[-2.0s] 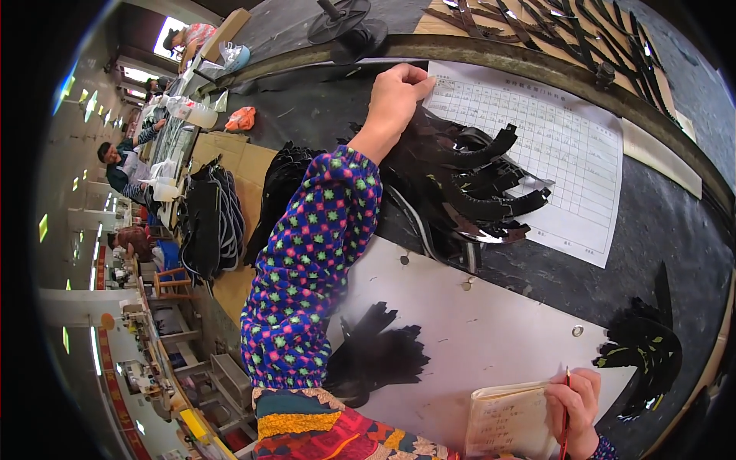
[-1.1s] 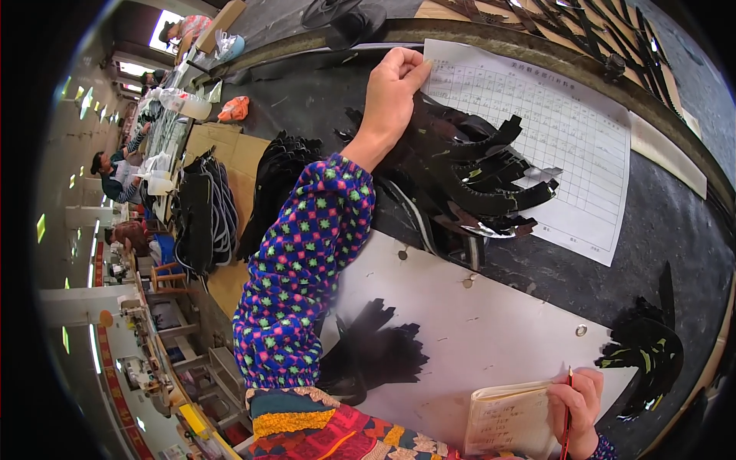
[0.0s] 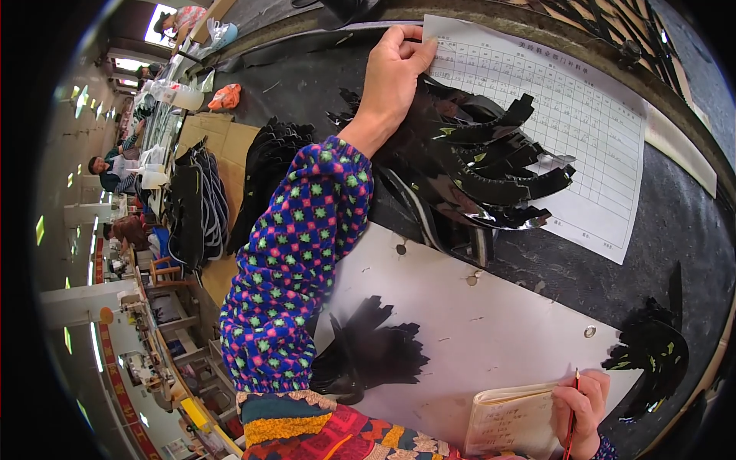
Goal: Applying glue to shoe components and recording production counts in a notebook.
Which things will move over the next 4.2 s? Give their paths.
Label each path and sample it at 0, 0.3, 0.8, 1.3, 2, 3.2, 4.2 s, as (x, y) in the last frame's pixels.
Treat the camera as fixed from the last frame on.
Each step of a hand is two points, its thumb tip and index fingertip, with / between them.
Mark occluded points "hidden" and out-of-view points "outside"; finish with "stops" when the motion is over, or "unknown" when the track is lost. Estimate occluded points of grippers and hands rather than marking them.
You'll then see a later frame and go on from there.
left hand: (434, 41)/(431, 42) (435, 44)/(433, 43) (436, 44)/(434, 43) (437, 45)/(433, 41) (440, 48)/(433, 40) (441, 50)/(437, 40) (444, 60)/(438, 46)

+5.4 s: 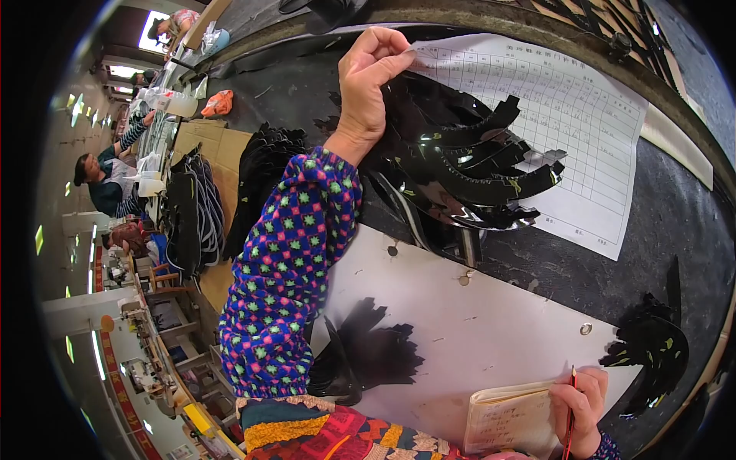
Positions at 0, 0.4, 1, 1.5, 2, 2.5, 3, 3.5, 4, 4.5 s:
white printed form sheet: (539, 129) (534, 127) (550, 138) (552, 132) (555, 138) (546, 131) (532, 121) stops
left hand: (408, 51)/(405, 46) (406, 62)/(411, 52) (444, 114)/(454, 98) (476, 112)/(479, 68) (579, 114)/(583, 114) (569, 32)/(579, 20) (425, 41)/(398, 34) (433, 54)/(422, 42) stops

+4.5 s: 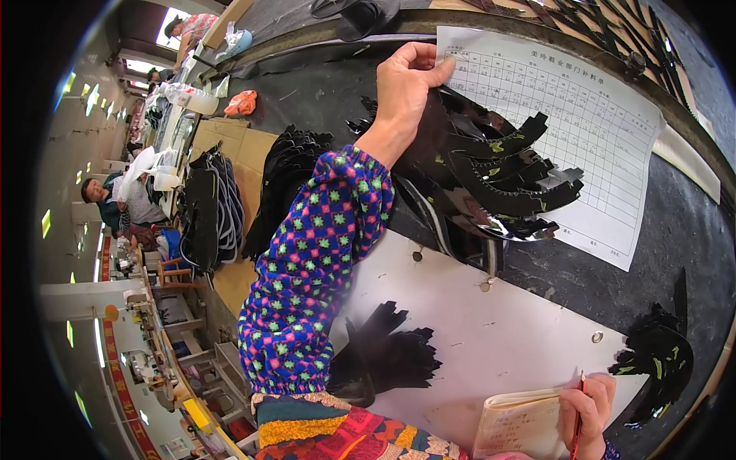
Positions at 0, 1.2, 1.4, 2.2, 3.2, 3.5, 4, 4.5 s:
left hand: (457, 63)/(447, 56) (453, 59)/(447, 56) (451, 60)/(445, 57) (449, 54)/(444, 55) (446, 47)/(443, 47) (443, 45)/(441, 45) (445, 48)/(442, 46) (449, 49)/(442, 47)

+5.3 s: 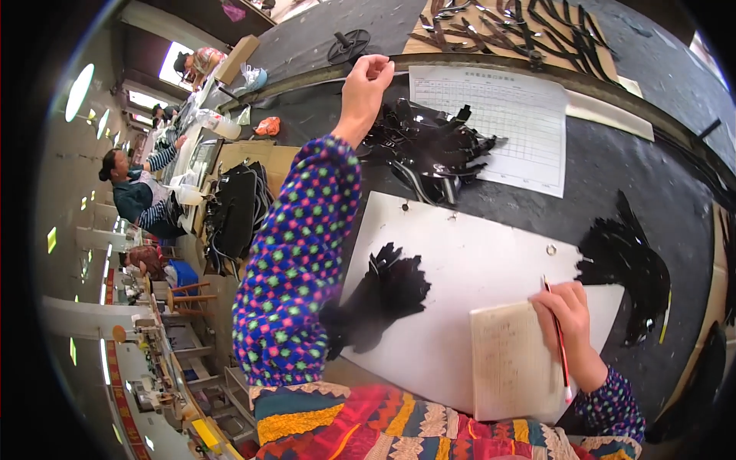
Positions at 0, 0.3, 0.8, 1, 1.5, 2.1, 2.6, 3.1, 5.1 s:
red and black pencil: (559, 339) (557, 334) (556, 337) (560, 340) (561, 344) (560, 340) (560, 341) (561, 342) (634, 157)
left hand: (394, 68)/(388, 66) (471, 269)/(484, 232) (483, 270)/(506, 240) unknown

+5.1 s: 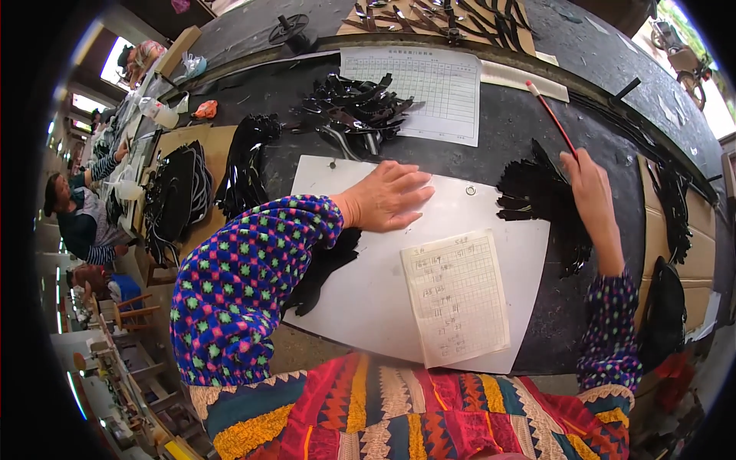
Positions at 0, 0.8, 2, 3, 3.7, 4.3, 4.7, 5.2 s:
red and black pencil: (555, 122) (542, 102) (542, 99) (524, 268) (499, 300) stops
left hand: (412, 214)/(429, 191) (502, 188)/(517, 183) (493, 94)/(491, 95) (432, 288)/(457, 281) (423, 297)/(451, 292) stops
right hand: (565, 155)/(571, 167) (552, 108)/(553, 100) (553, 106)/(548, 97) (506, 262)/(508, 250) (484, 290)/(480, 279) stops

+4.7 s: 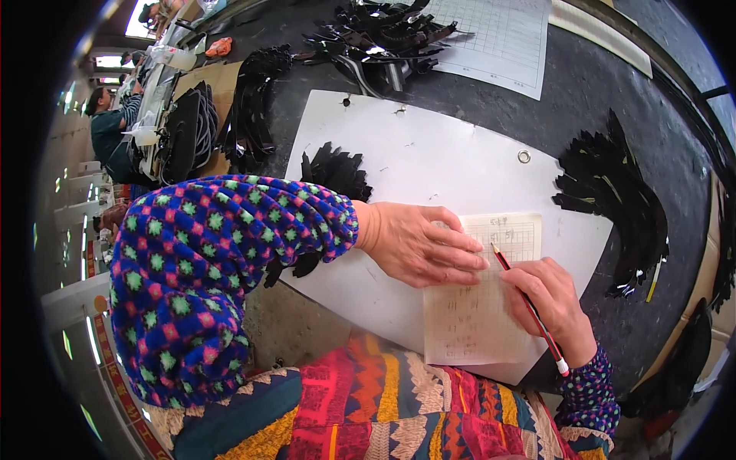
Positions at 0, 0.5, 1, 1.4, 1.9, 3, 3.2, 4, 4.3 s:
red and black pencil: (530, 306) (532, 304) (533, 304) (533, 304) (540, 306) (575, 299) (576, 292) (576, 288) (560, 298)

